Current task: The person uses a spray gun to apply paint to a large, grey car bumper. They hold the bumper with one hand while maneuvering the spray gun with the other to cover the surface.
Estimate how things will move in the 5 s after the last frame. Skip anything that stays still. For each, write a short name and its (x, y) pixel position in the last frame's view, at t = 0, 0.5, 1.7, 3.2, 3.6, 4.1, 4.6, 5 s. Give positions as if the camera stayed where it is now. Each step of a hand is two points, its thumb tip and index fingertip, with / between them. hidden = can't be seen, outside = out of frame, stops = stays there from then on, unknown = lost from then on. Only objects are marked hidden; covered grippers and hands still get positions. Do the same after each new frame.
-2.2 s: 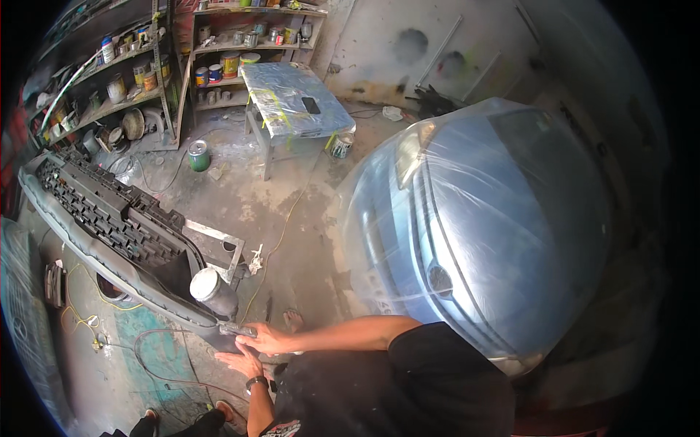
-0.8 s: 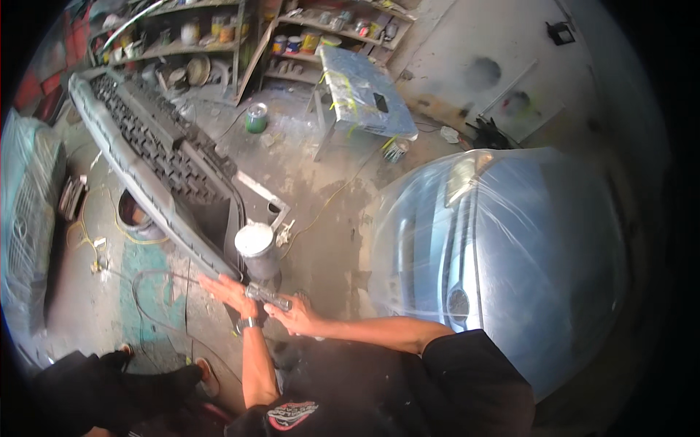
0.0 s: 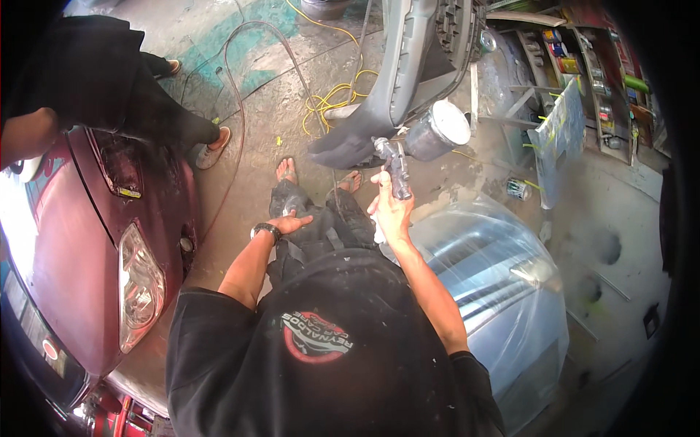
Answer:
metal spray gun with paint cup: (407, 149) (398, 147) (432, 163) (384, 153) (379, 154) (395, 150) (407, 160) (404, 163)
left hand: (313, 219)/(293, 211) (305, 215)/(291, 211) (285, 199)/(272, 195) (348, 168)/(345, 164) (347, 170)/(341, 163) (363, 148)/(335, 127) (365, 146)/(335, 125) (368, 143)/(341, 119)
right hand: (384, 172)/(378, 180) (373, 170)/(370, 175) (408, 181)/(400, 175) (361, 178)/(366, 180) (357, 180)/(362, 183) (367, 178)/(370, 174) (385, 187)/(383, 188) (384, 191)/(385, 183)

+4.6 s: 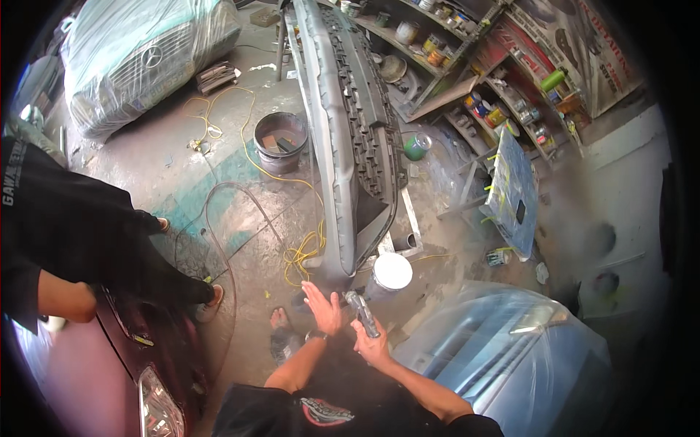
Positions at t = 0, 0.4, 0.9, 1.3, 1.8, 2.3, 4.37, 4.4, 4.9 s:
left hand: (337, 291)/(309, 280) (337, 288)/(312, 275) (333, 285)/(308, 274) (345, 263)/(319, 241) (351, 256)/(321, 233) (351, 269)/(320, 249) (345, 296)/(309, 273) (346, 296)/(309, 273) (359, 275)/(323, 253)

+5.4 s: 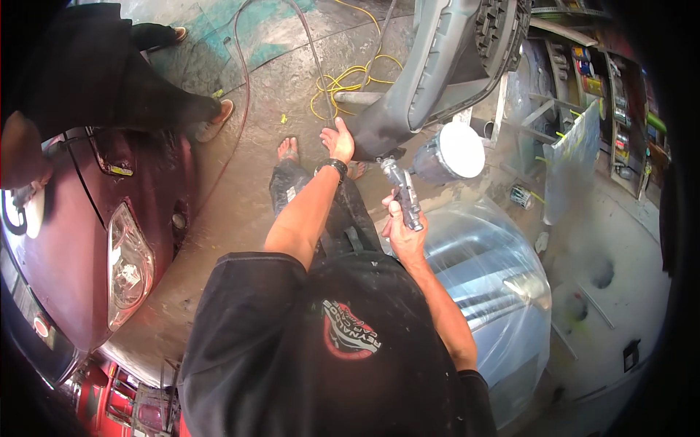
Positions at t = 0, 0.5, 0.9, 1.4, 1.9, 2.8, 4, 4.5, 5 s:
metal spray gun with paint cup: (411, 173) (398, 174) (381, 179) (363, 171) (355, 175) (421, 202) (484, 222) (543, 211) (569, 204)
left hand: (337, 118)/(324, 128) (349, 123)/(330, 118) (319, 136)/(319, 135) (307, 140)/(324, 141) (307, 139)/(326, 139) (400, 120)/(376, 87) (451, 120)/(460, 87) (472, 258)/(471, 257) (482, 255)/(483, 253)
right hand: (392, 203)/(392, 193) (378, 206)/(383, 197) (359, 205)/(366, 194) (339, 194)/(350, 180) (336, 200)/(346, 185) (394, 225)/(396, 214) (479, 244)/(459, 231) (538, 238)/(514, 216) (563, 229)/(538, 206)

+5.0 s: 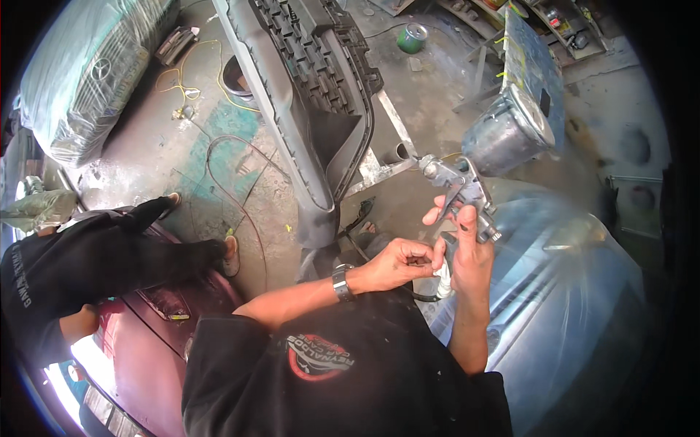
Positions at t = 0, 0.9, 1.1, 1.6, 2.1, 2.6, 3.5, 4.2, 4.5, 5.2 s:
metal spray gun with paint cup: (467, 173) (431, 134) (425, 137) (431, 141) (422, 145) (425, 150) (433, 152) (466, 142) (418, 166) (434, 140)
left hand: (433, 271)/(435, 268) (431, 237)/(426, 238) (432, 236)/(429, 235) (434, 236)/(427, 237) (429, 242)/(421, 242) (403, 228)/(401, 197) (367, 245)/(357, 248) (364, 248)/(361, 254) (364, 250)/(362, 249) (362, 251)/(361, 247)
right hand: (468, 206)/(441, 201) (434, 160)/(414, 165) (431, 162)/(413, 165) (436, 162)/(417, 172) (422, 170)/(410, 181) (417, 173)/(412, 182) (427, 177)/(423, 188) (459, 163)/(451, 172) (422, 191)/(412, 199) (435, 162)/(421, 171)

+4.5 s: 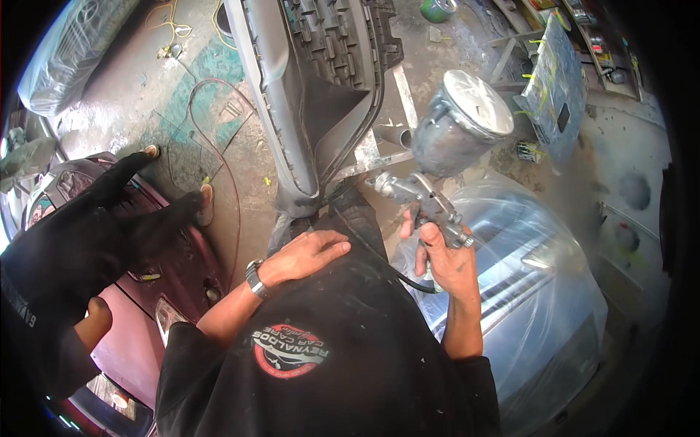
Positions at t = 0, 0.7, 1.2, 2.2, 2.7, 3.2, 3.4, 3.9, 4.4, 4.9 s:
metal spray gun with paint cup: (430, 180) (457, 156) (438, 144) (482, 160) (464, 139) (444, 136) (447, 127) (453, 132) (445, 119) (394, 170)
left hand: (348, 247)/(345, 239) (345, 247)/(344, 237) (344, 242)/(342, 232) (305, 251)/(301, 244) (279, 272)/(265, 271) (294, 261)/(278, 249) (346, 231)/(323, 195) (371, 178)/(311, 156) (342, 247)/(322, 240) (315, 259)/(301, 252)
right hand: (430, 218)/(413, 211) (453, 186)/(431, 182) (446, 178)/(414, 173) (498, 202)/(464, 186) (488, 175)/(461, 178) (463, 172)/(450, 180) (462, 165)/(454, 175) (462, 174)/(453, 187) (451, 158)/(453, 170) (408, 205)/(413, 201)

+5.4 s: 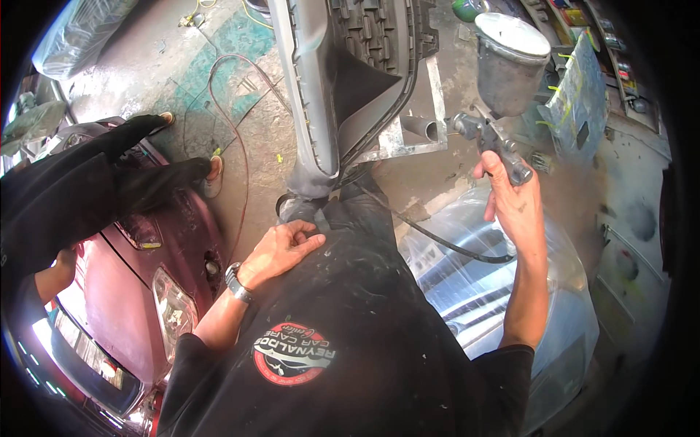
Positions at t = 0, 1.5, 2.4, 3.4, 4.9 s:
metal spray gun with paint cup: (495, 120) (449, 190) (477, 138) (417, 173) (524, 141)
left hand: (322, 240)/(309, 230) (318, 235)/(304, 225) (262, 295)/(255, 271) (281, 269)/(283, 263) (276, 257)/(285, 258)
right hand: (482, 153)/(480, 164) (455, 227)/(445, 230) (495, 177)/(472, 176) (432, 224)/(435, 206) (524, 162)/(495, 165)

